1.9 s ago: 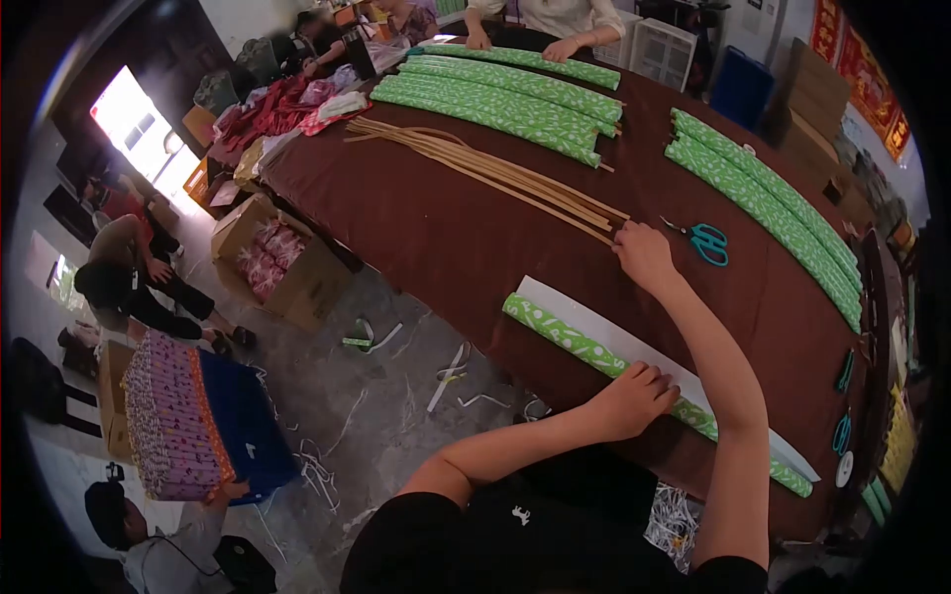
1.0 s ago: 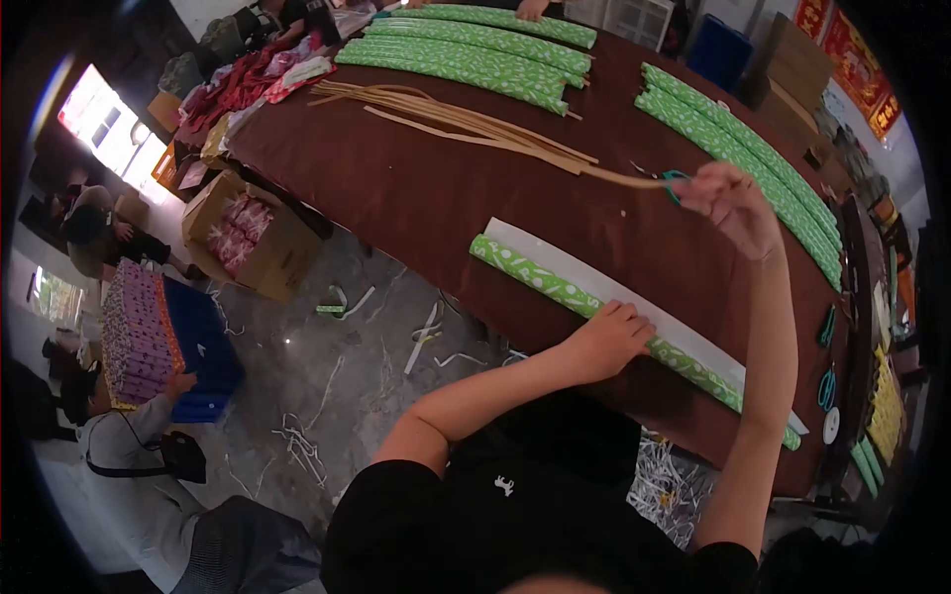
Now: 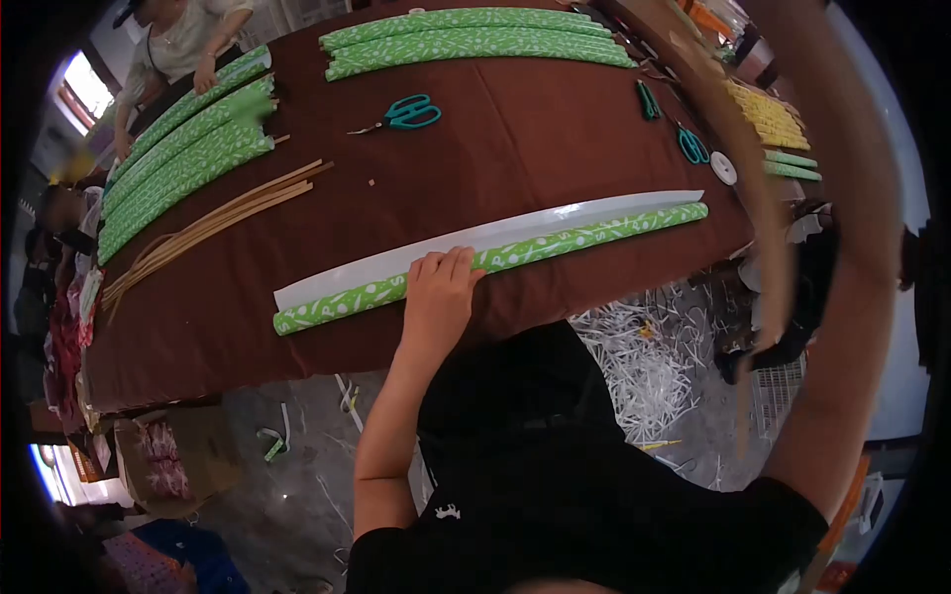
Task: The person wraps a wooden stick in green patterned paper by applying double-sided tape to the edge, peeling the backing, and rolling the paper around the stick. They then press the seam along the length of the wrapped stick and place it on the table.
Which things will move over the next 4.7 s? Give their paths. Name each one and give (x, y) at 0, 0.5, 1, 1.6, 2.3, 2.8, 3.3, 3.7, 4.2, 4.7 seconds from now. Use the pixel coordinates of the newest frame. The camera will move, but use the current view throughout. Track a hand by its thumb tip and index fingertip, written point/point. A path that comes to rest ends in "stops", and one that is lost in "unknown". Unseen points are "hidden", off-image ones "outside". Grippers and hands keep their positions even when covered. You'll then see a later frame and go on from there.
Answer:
thin tan wooden strip: (490, 172) (428, 257) (404, 241) (416, 292) (404, 289) (413, 281) stops

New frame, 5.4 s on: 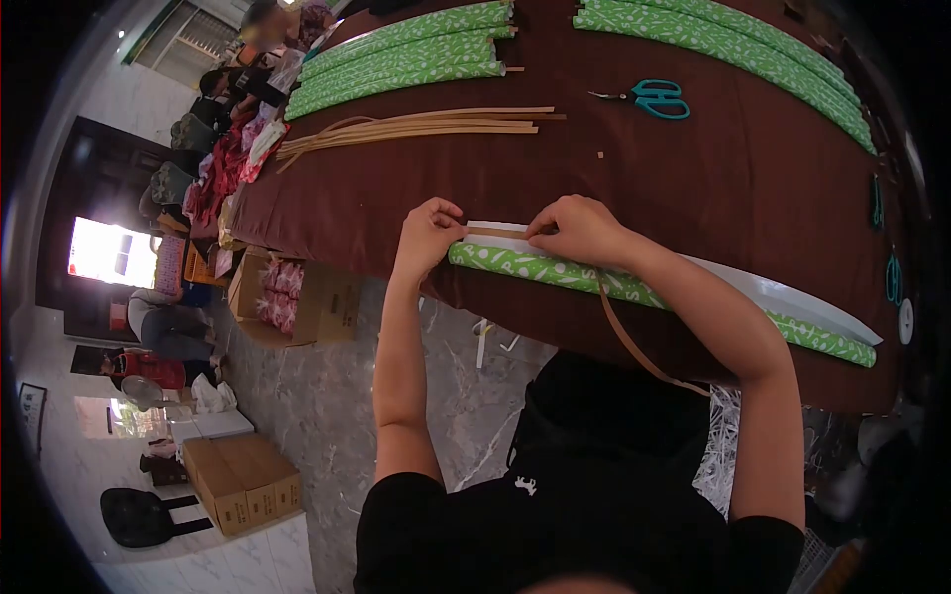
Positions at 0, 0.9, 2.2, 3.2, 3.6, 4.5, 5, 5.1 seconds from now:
green patterned paper roll: (648, 288) (648, 286) (616, 280) (675, 291) (681, 293) (679, 292) (643, 280) (644, 284)
thin tan wooden strip: (600, 282) (601, 281) (603, 249) (687, 264) (692, 265) (691, 267) (647, 256) (655, 258)
left hand: (465, 231)/(459, 216) (503, 240)/(503, 231) (532, 259)/(529, 243) (536, 255)/(542, 240) (537, 256)/(541, 239) (535, 256)/(540, 239) (572, 265)/(556, 244) (603, 273)/(587, 251)
right hand: (539, 243)/(532, 239) (538, 243)/(534, 237) (613, 261)/(616, 237) (705, 267)/(718, 260) stops

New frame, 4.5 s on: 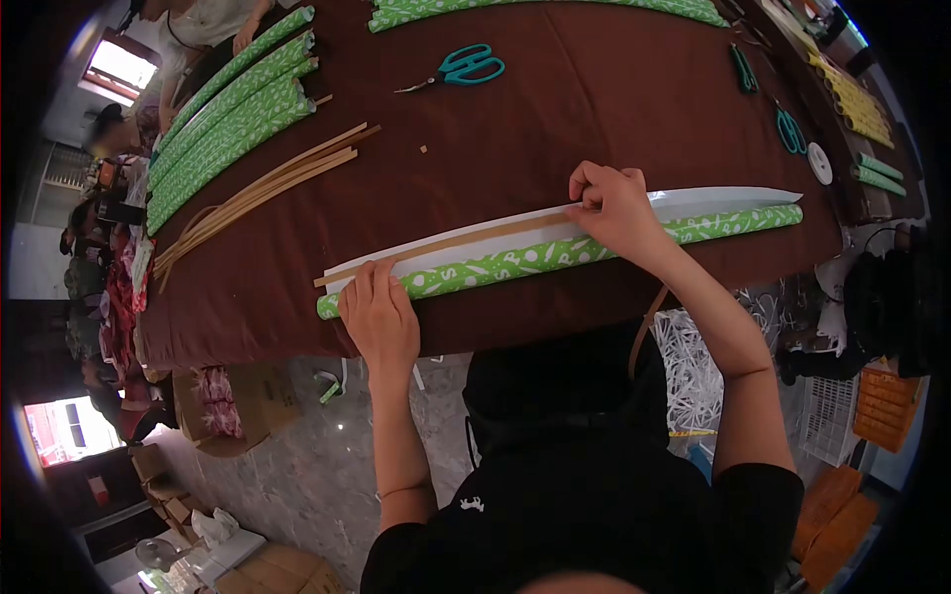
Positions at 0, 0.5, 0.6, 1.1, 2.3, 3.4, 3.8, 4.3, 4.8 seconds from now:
green patterned paper roll: (553, 248) (505, 256) (508, 260) (516, 243) (522, 235) (520, 237) (519, 242) (568, 244) (641, 230)
thin tan wooden strip: (553, 220) (504, 229) (513, 227) (515, 221) (522, 217) (533, 213) (528, 218) (564, 216) (636, 208)
left hand: (392, 280)/(391, 261) (430, 274)/(407, 260) (463, 267)/(438, 253) (586, 243)/(561, 233) (590, 245)/(569, 233) (592, 243)/(567, 232) (589, 243)/(566, 232) (580, 246)/(562, 227) (576, 245)/(561, 218)
right hand: (573, 212)/(581, 201) (578, 209)/(580, 195) (578, 208)/(583, 194) (576, 198)/(586, 189) (582, 202)/(591, 190) (661, 194)/(681, 201) (729, 187)/(744, 199) (806, 192)/(809, 199) (796, 200)/(797, 201)

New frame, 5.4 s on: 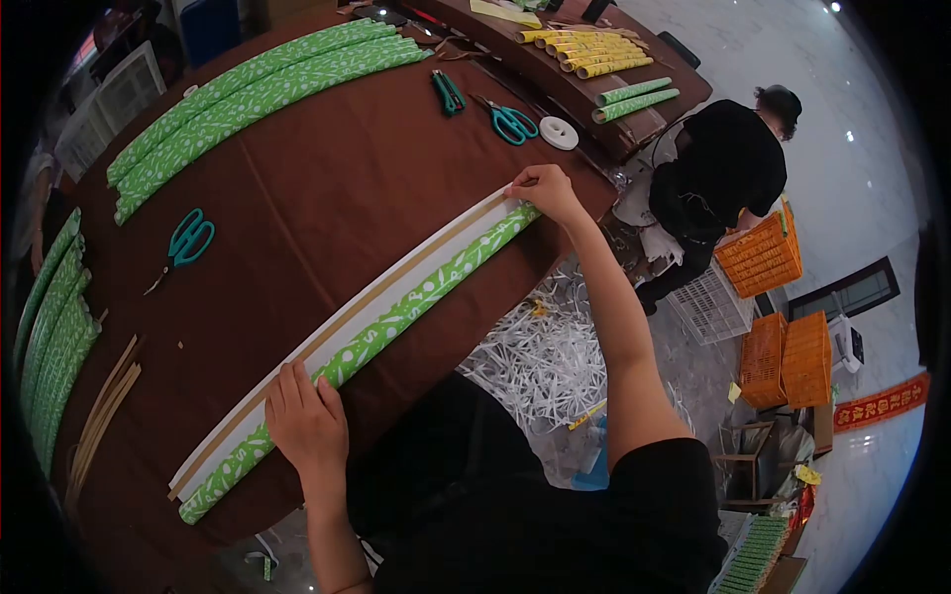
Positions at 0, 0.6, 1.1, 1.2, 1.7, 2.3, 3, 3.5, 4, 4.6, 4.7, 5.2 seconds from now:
green patterned paper roll: (364, 334) (365, 333) (364, 334) (363, 333) (330, 365) (293, 390) (338, 357) (353, 345) (360, 339) stops
thin tan wooden strip: (349, 313) (350, 314) (351, 312) (349, 312) (315, 346) (277, 375) (323, 336) (339, 323) (346, 317) stops
right hand: (506, 193)/(514, 190) (505, 194)/(513, 191) (522, 184)/(529, 164) (535, 175)/(540, 158) (412, 289)/(411, 278) (375, 306)/(371, 297) (482, 212)/(461, 202) (480, 211)/(463, 212) (540, 166)/(521, 149) (541, 181)/(532, 166) (537, 185)/(530, 171) (526, 188)/(524, 178)

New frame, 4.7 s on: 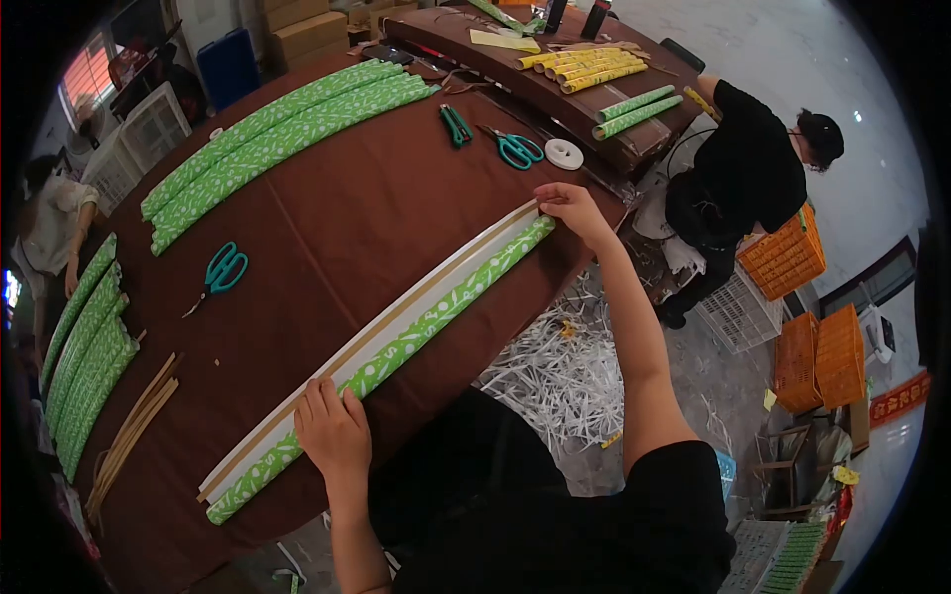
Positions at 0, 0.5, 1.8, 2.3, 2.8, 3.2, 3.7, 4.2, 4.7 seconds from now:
green patterned paper roll: (386, 353) (382, 356) (314, 415) (314, 414) (325, 404) (323, 400) (325, 399) (325, 401) (326, 407)
thin tan wooden strip: (373, 331) (369, 335) (315, 380) (321, 371) (309, 390) stops
left hand: (344, 392)/(327, 381) (343, 391)/(327, 381) (349, 393)/(328, 391) (352, 393)/(331, 391) (353, 392)/(328, 389) (361, 408)/(335, 387) stops
right hand: (542, 206)/(535, 193) (532, 209)/(531, 200) (511, 220)/(505, 215) (526, 197)/(511, 181) (405, 381)/(379, 349) (400, 373)/(379, 350) (396, 377)/(378, 347) (399, 383)/(380, 352) (356, 365)/(342, 341)

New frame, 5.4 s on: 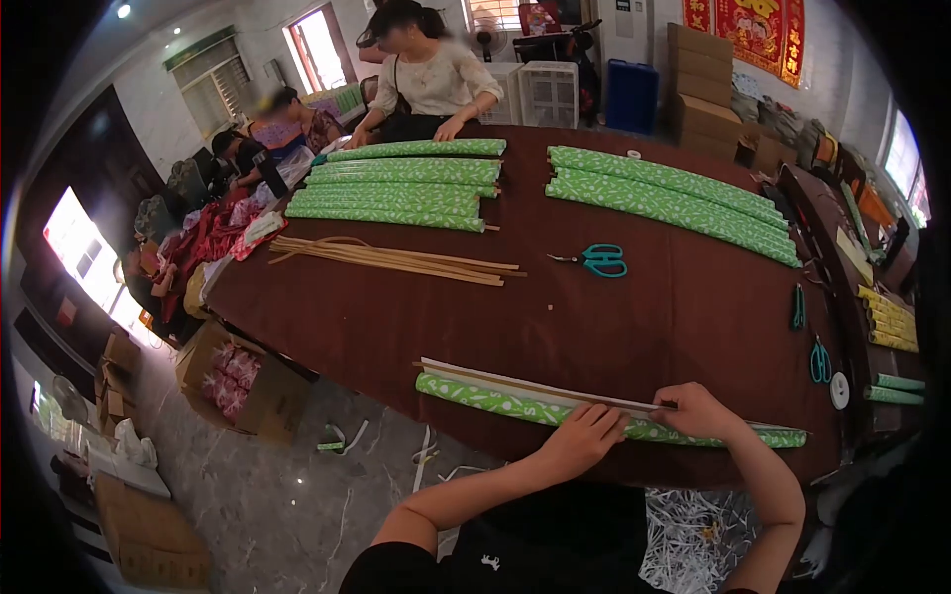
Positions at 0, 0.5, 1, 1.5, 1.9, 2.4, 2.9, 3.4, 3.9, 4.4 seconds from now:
green patterned paper roll: (600, 417) (603, 419) (612, 422) (619, 431) (632, 436) (634, 436) (658, 436) (670, 426) stops
left hand: (617, 439)/(627, 414) (617, 441)/(622, 420) (616, 440)/(620, 422) (625, 433)/(641, 413) (610, 444)/(632, 421) (612, 441)/(630, 419) (604, 435)/(635, 414) (597, 428)/(639, 402) stops
right hand: (653, 416)/(658, 417) (654, 420)/(659, 417) (650, 433)/(645, 420) (655, 447)/(647, 435) (652, 455)/(645, 431) (651, 456)/(644, 429) (644, 449)/(645, 422) (769, 439)/(776, 432) (812, 437)/(810, 439) (804, 431)/(806, 437)

